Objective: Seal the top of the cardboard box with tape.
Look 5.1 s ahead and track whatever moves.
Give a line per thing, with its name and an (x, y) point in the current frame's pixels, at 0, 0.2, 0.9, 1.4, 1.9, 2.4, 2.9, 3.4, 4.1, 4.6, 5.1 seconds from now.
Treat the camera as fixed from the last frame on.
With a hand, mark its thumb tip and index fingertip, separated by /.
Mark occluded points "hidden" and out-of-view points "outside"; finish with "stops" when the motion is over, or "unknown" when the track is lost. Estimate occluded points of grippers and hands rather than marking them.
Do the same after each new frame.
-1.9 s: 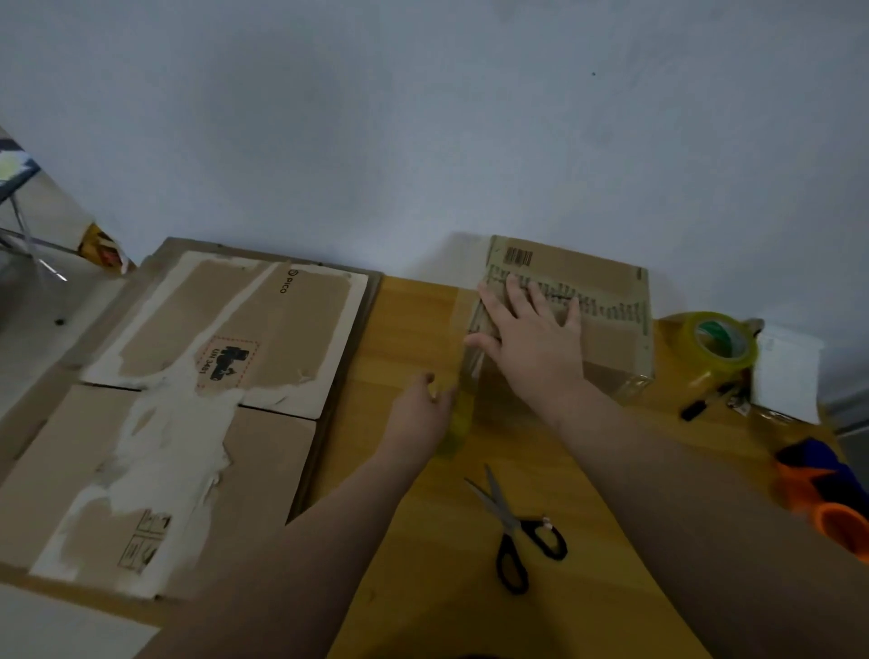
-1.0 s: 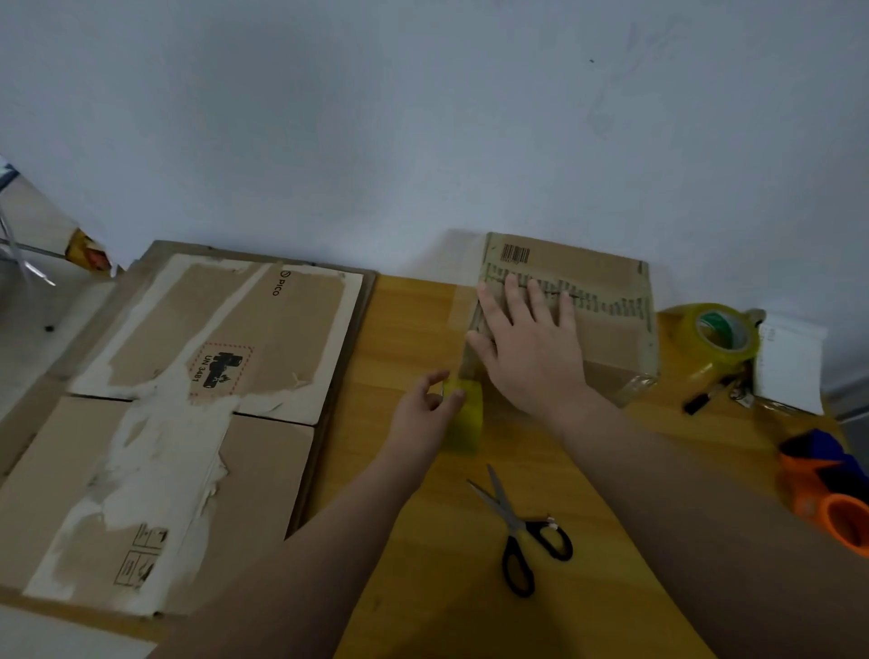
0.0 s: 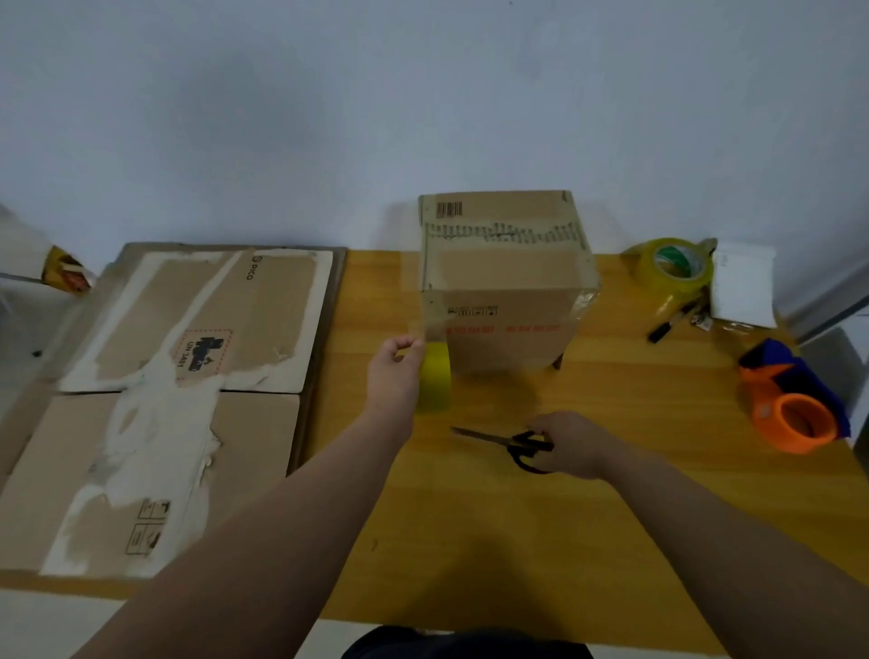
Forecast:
thin yellow tape roll: (432, 376) (430, 376) (415, 396) (407, 399) (410, 404) (397, 398) (362, 434) (376, 431) (421, 415) (418, 425) (398, 402)
black-handled scissors: (513, 443) (535, 399) (483, 355) (480, 357) (450, 365) (445, 358) (441, 366) (490, 431) (504, 440) stops
left hand: (420, 334)/(420, 337) (419, 334)/(420, 338) (400, 349)/(406, 357) (391, 353)/(402, 362) (392, 354)/(402, 360) (383, 345)/(394, 351) (354, 387)/(357, 393) (377, 409)/(381, 395) (430, 393)/(421, 373) (429, 391)/(422, 386) (432, 409)/(432, 396)
right hand: (526, 453)/(523, 426) (541, 414)/(524, 395) (464, 362)/(489, 368) (468, 371)/(494, 373) (437, 379)/(472, 383) (432, 381)/(454, 372) (426, 384)/(455, 375) (505, 443)/(505, 423) (428, 369)/(432, 379) (426, 378)/(409, 370) (440, 405)/(457, 406)

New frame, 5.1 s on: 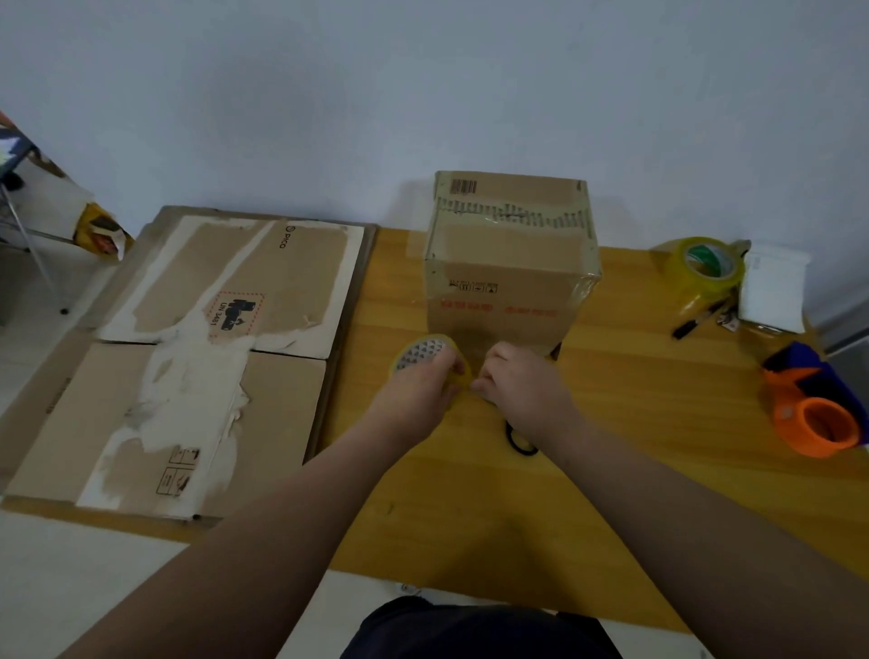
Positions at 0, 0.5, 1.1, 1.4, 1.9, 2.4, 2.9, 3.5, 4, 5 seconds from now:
small brown cardboard box: (509, 262) (509, 262) (509, 250) (511, 246) (499, 236) (504, 232) (498, 235) (496, 232) (504, 237) (502, 236)
thin yellow tape roll: (428, 370) (434, 415) stops
left hand: (460, 379)/(461, 367) (434, 435)/(446, 422) (408, 252)/(411, 254) (429, 188)/(428, 174) (438, 228)/(444, 239) (440, 275)/(449, 222) (434, 283)/(433, 223) (433, 272)/(432, 223) (440, 276)/(453, 249) (451, 273)/(474, 241)
right hand: (468, 376)/(484, 379) (513, 375)/(516, 362) (471, 266)/(452, 229) (527, 257)/(509, 263) (579, 244)/(573, 226) (607, 241)/(588, 238) (548, 287)/(564, 220) (531, 279)/(560, 220) (555, 277)/(545, 238) (538, 282)/(521, 243)

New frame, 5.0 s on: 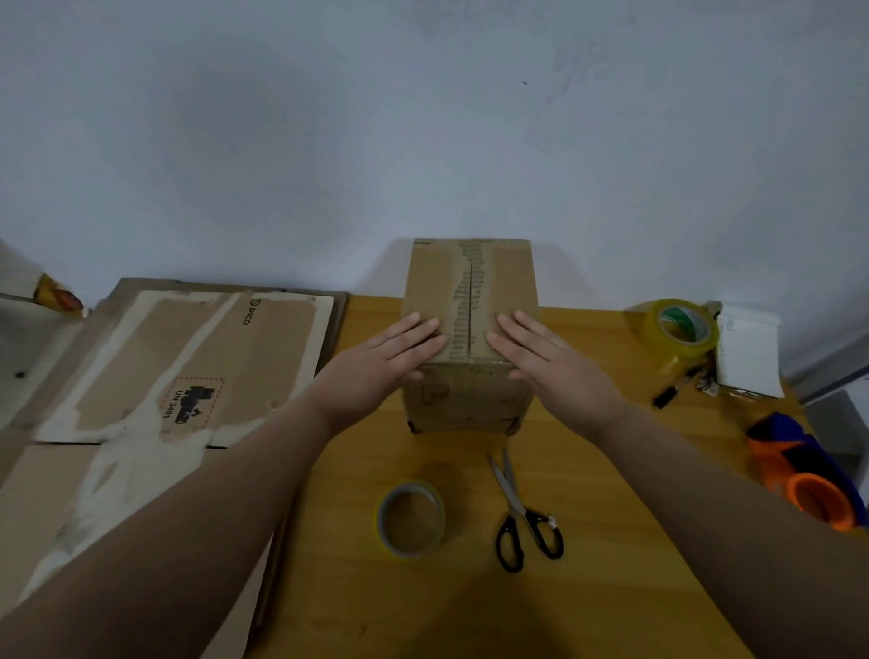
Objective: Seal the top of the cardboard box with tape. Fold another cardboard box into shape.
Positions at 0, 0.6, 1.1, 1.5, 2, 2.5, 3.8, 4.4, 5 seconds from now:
small brown cardboard box: (470, 334) (476, 338) (494, 356) (485, 371) (537, 354) (563, 336) (603, 286) stops
larger cardboard box with white torn patches: (147, 448) (147, 448) (147, 448) (147, 448) (147, 448) (147, 448) (147, 448) (217, 432) (256, 440)
left hand: (418, 372)/(441, 334) (425, 347)/(423, 316) (442, 320)/(422, 315) (463, 397)/(427, 364) (546, 394)/(496, 350) (619, 330)/(572, 244) (308, 452)/(307, 418) (115, 593)/(131, 542) outside
right hand: (510, 375)/(491, 334) (516, 346)/(505, 317) (584, 317)/(565, 315) (557, 396)/(565, 352) (644, 352)/(621, 357) (662, 352)/(691, 343) (379, 447)/(377, 450) (238, 529)/(286, 520) (84, 612)/(156, 554)

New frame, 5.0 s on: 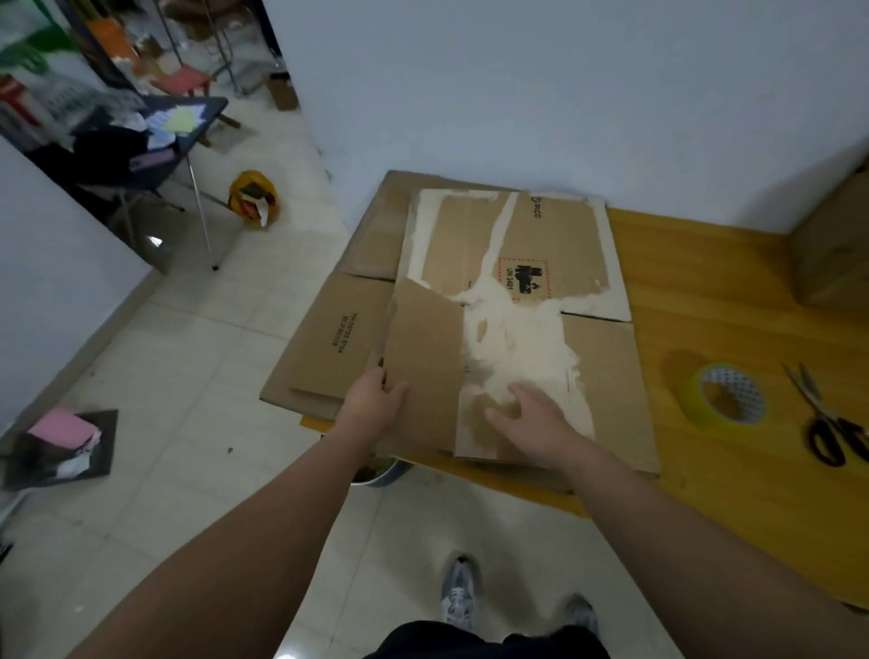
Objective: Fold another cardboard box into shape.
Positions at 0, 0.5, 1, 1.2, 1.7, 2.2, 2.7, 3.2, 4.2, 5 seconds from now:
larger cardboard box with white torn patches: (513, 326) (627, 163) (602, 301) (598, 337) (584, 350) (672, 235) (548, 249) (532, 275) (550, 281) (560, 292)
left hand: (407, 379)/(400, 379) (552, 74)/(541, 104) (633, 74)/(619, 77) (546, 217)/(594, 191) (534, 268)/(583, 232) outside (506, 183)/(543, 157) (539, 161)/(514, 161) (501, 189)/(489, 105) (459, 192)/(443, 161)
right hand: (485, 404)/(508, 381) (621, 100)/(639, 60) outside outside (730, 252)/(767, 219) outside outside (823, 257)/(825, 245) (803, 224)/(807, 278) (518, 173)/(575, 69)

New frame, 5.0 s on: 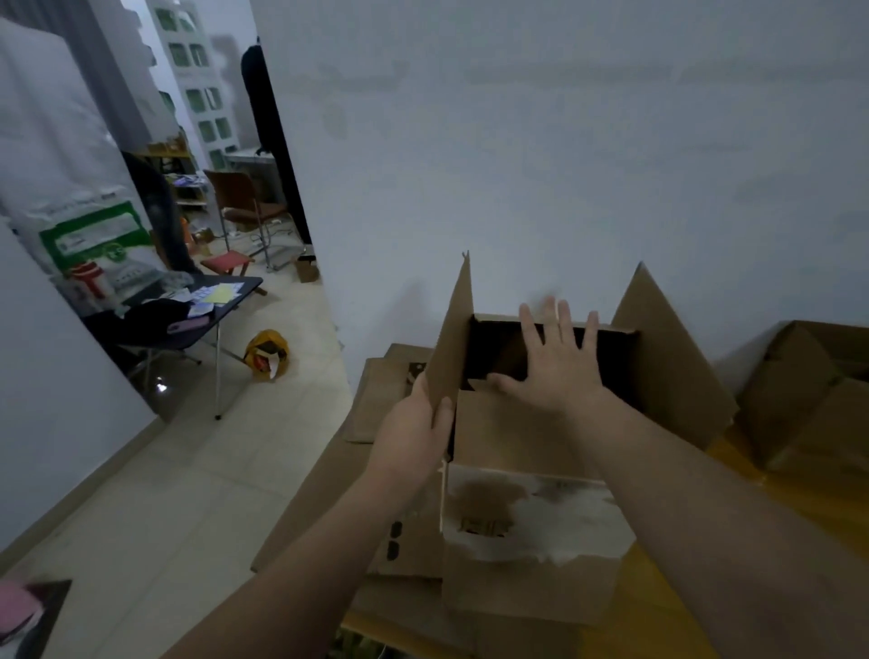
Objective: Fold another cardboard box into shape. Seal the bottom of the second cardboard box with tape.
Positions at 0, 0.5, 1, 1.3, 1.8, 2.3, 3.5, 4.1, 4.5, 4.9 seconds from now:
thin yellow tape roll: (703, 565) (703, 565) (703, 565) (703, 565) (703, 565) (703, 565) (703, 565) (764, 553) (661, 372) (596, 397)
larger cardboard box with white torn patches: (543, 455) (562, 461) (543, 469) (543, 470) (608, 439) (572, 420) (563, 431) (595, 435) (603, 434) (564, 428)
left hand: (445, 393)/(434, 368) (493, 412)/(494, 365) (496, 461)/(496, 454) (498, 447)/(461, 436) (553, 431)/(493, 405) (605, 435)/(568, 406) (537, 388)/(506, 356) (680, 477)/(642, 433) (579, 413)/(553, 346) (519, 401)/(484, 364)
right hand: (490, 373)/(525, 306) (570, 363)/(559, 315) (573, 459)/(569, 440) (584, 473)/(615, 479) (657, 375)/(668, 377) (626, 376)/(675, 358) (643, 428)/(644, 416) (792, 565)/(765, 564) (680, 404)/(668, 390) (640, 400)/(658, 417)

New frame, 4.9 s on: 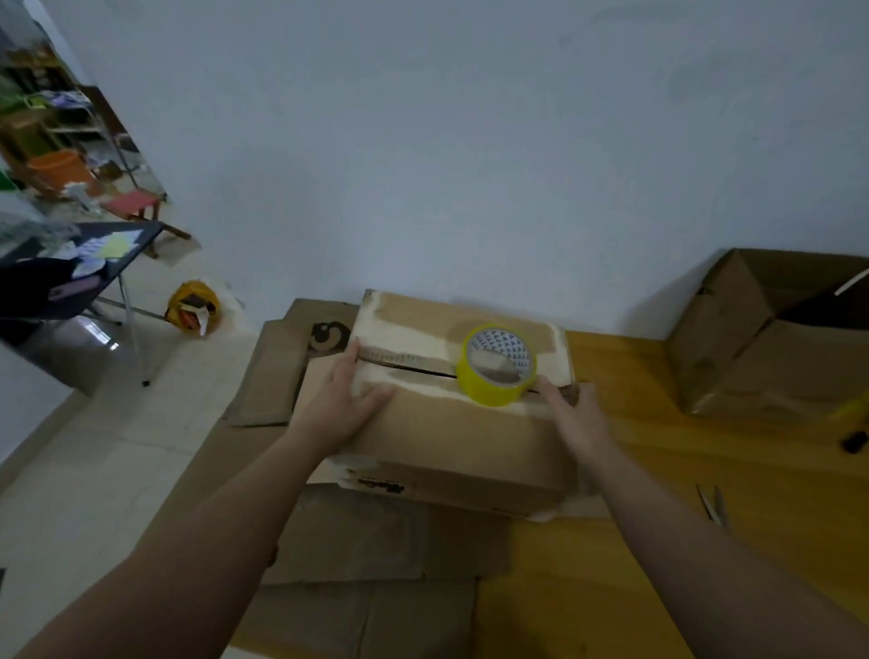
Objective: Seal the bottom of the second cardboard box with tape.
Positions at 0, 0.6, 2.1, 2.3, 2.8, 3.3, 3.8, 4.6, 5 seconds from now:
thin yellow tape roll: (496, 364) (496, 364) (453, 437) (450, 432) (446, 403) (435, 405) (481, 373) (419, 403) (426, 397)
larger cardboard box with white torn patches: (451, 410) (494, 398) (484, 437) stops
left hand: (394, 383)/(358, 337) (436, 380)/(384, 333) (419, 379)/(421, 417) (414, 380)/(418, 417) (382, 364)/(409, 397) (375, 383)/(381, 396) (311, 354)/(321, 371) (304, 422)/(315, 427) (343, 442)/(334, 458)
right hand: (539, 370)/(568, 380) (609, 341)/(619, 366) (459, 404)/(456, 371) (445, 407)/(431, 378) (449, 404)/(439, 359) (440, 389)/(457, 410) (443, 328)/(474, 349) (382, 370)/(406, 385) (388, 367)/(400, 368)

